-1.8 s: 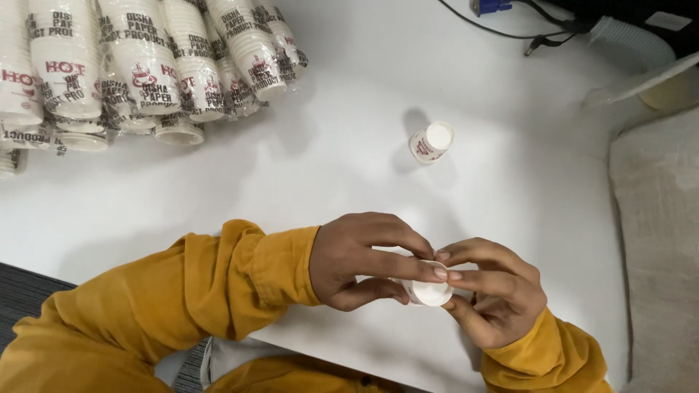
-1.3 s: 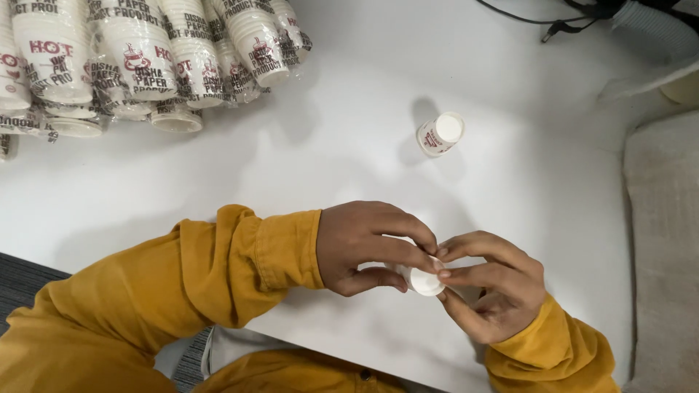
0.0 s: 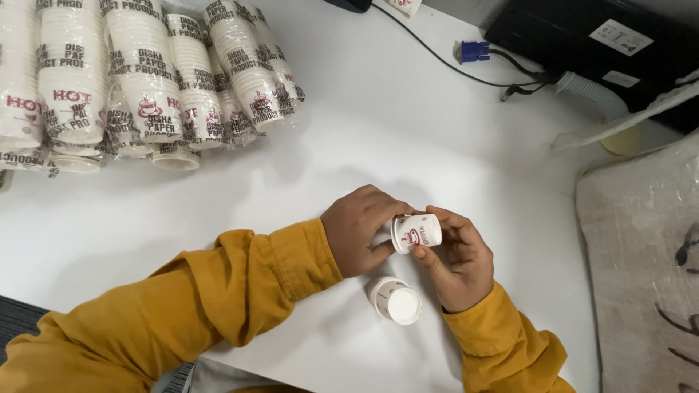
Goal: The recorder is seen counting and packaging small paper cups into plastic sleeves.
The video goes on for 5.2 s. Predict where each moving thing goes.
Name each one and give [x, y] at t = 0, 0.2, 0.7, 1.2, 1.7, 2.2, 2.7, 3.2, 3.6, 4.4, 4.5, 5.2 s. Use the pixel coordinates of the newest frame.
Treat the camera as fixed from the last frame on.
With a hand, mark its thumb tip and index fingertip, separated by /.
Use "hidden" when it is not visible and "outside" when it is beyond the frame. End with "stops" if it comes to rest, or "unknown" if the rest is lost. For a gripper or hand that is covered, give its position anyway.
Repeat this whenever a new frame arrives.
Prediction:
small white paper cup: [418, 231] [421, 230] [422, 236] [463, 249] [433, 326] [412, 327] [403, 314] [403, 314] [403, 314] hidden hidden hidden
small white paper cup: hidden hidden hidden [382, 196] [378, 207] [378, 207] [378, 207] [395, 214] [422, 270] [427, 325] [428, 331] [414, 316]
left hand: [402, 250]/[411, 210] [406, 259]/[410, 211] [406, 261]/[408, 218] [384, 227]/[382, 180] [406, 334]/[429, 306] [389, 334]/[409, 325] [372, 283]/[395, 264] [388, 229]/[404, 191] [412, 293]/[428, 243] [407, 339]/[439, 297] [405, 343]/[438, 304] [391, 331]/[420, 325]
right hand: [416, 247]/[430, 212] [419, 246]/[432, 211] [420, 255]/[438, 214] [465, 263]/[483, 221] [433, 334]/[442, 298] [418, 333]/[424, 308] [424, 328]/[437, 275] [416, 266]/[414, 223] [438, 286]/[448, 260] [428, 337]/[448, 317] [429, 349]/[450, 328] [417, 329]/[430, 328]

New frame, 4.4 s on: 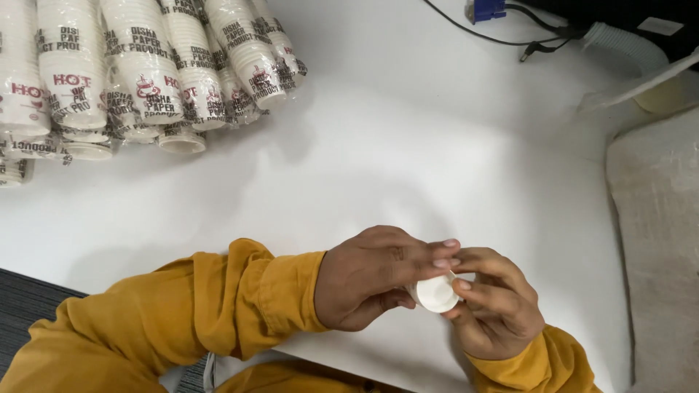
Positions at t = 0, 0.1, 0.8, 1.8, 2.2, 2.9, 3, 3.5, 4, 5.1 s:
small white paper cup: [436, 291] [436, 297] [423, 284] [436, 268] [436, 268] hidden hidden hidden hidden hidden
small white paper cup: hidden hidden hidden outside [491, 176] [426, 280] [430, 284] [426, 287] [421, 286] [409, 259]
left hand: [415, 306]/[445, 260] [413, 309]/[445, 268] [400, 298]/[429, 292] outside [471, 184]/[529, 149] [409, 299]/[441, 265] [403, 330]/[440, 271] [403, 296]/[433, 273] [399, 297]/[421, 287] outside
right hand: [438, 305]/[458, 284] [439, 316]/[460, 295] [427, 297]/[440, 295] [487, 199]/[494, 183] [504, 209]/[537, 161] [440, 293]/[472, 268] [439, 300]/[472, 277] [427, 310]/[452, 295] [426, 307]/[444, 301] unknown

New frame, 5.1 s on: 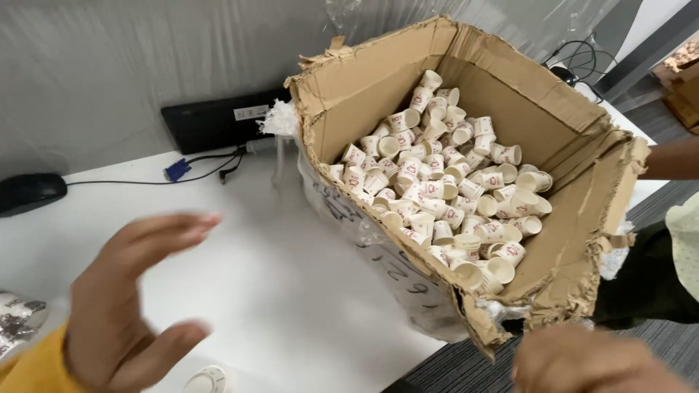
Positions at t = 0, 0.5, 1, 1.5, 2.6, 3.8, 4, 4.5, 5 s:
handful of paper cups: hidden hidden [421, 195] [408, 233] [277, 137] [198, 255] [198, 255] hidden hidden
handful of paper cups: hidden hidden hidden hidden hidden hidden hidden [435, 234] [428, 216]
left hand: [218, 311]/[201, 235] [432, 167]/[405, 151] [427, 191]/[397, 186] [399, 250]/[416, 215] [245, 199]/[248, 156] [118, 384]/[60, 342] [144, 335]/[107, 296] [444, 231]/[427, 209] [408, 262]/[395, 205]

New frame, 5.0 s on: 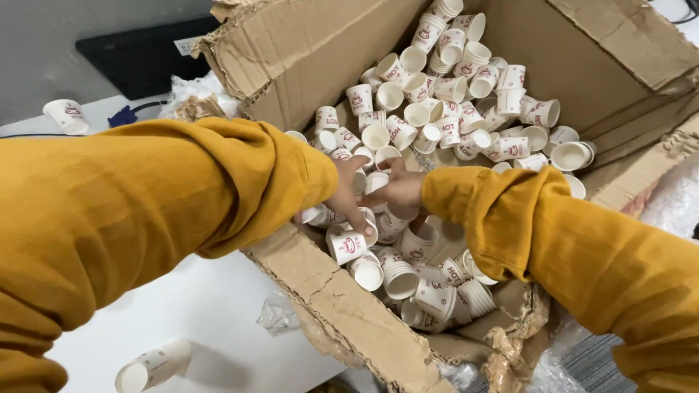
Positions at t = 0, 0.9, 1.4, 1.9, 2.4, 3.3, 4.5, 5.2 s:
handful of paper cups: [369, 196] [355, 164] hidden outside outside hidden hidden hidden
handful of paper cups: hidden hidden hidden hidden hidden [444, 93] [423, 62] outside
left hand: [364, 236]/[362, 159] [400, 125]/[413, 91] [120, 167]/[99, 93] outside outside [403, 84]/[393, 71] [439, 54]/[423, 45] outside
right hand: [366, 206]/[390, 168] [400, 121]/[394, 98] [110, 165]/[84, 93] [90, 168]/[82, 107] [385, 108]/[380, 71] [489, 68]/[492, 96] [437, 38]/[424, 56] outside

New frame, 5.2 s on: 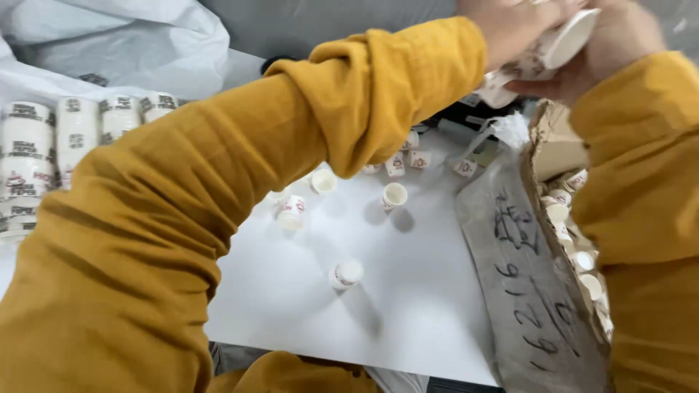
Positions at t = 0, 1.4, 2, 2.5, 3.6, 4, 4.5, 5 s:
handful of paper cups: hidden hidden [584, 191] [616, 188] [599, 53] [361, 91] [344, 119] hidden
left hand: [547, 5]/outside [613, 202]/[602, 166] [574, 171]/[549, 157] [627, 186]/[607, 180] [598, 7]/outside [365, 80]/[363, 55] [312, 103]/[314, 90] [566, 151]/[587, 122]
right hand: [568, 11]/[530, 16] [690, 221]/outside [642, 195]/[615, 204] [649, 178]/[619, 192] outside [365, 58]/[369, 57] [388, 73]/[393, 79] [654, 130]/[653, 133]

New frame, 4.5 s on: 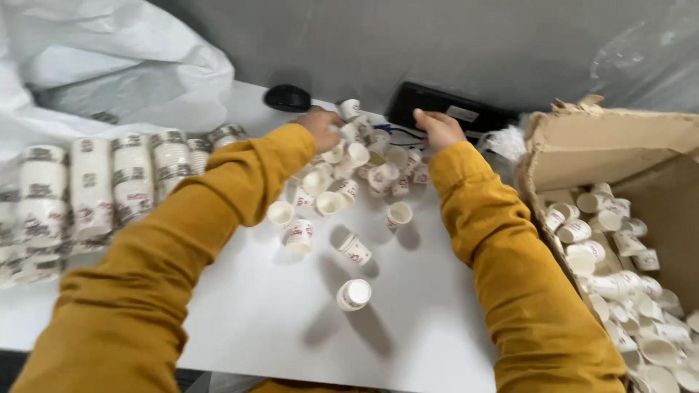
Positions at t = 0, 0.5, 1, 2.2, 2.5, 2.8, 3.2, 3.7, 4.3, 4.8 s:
handful of paper cups: hidden hidden [541, 280] [619, 227] [698, 194] [476, 73] [344, 113] [317, 130] stops
left hand: [339, 138]/[340, 125] [628, 212]/[649, 186] [562, 260]/[541, 242] outside/[640, 229] outside [512, 92]/[489, 76] [330, 114]/[315, 97] [266, 201]/[269, 164] [307, 241]/[319, 205] [614, 314]/[608, 289]
right hand: [416, 111]/[418, 115] outside/[693, 181] [590, 297]/[610, 297] [660, 220]/[614, 212] [591, 168]/[555, 161] [435, 107]/[424, 105] [353, 139]/[358, 117] [399, 170]/[391, 155] outside [602, 325]/[631, 328]

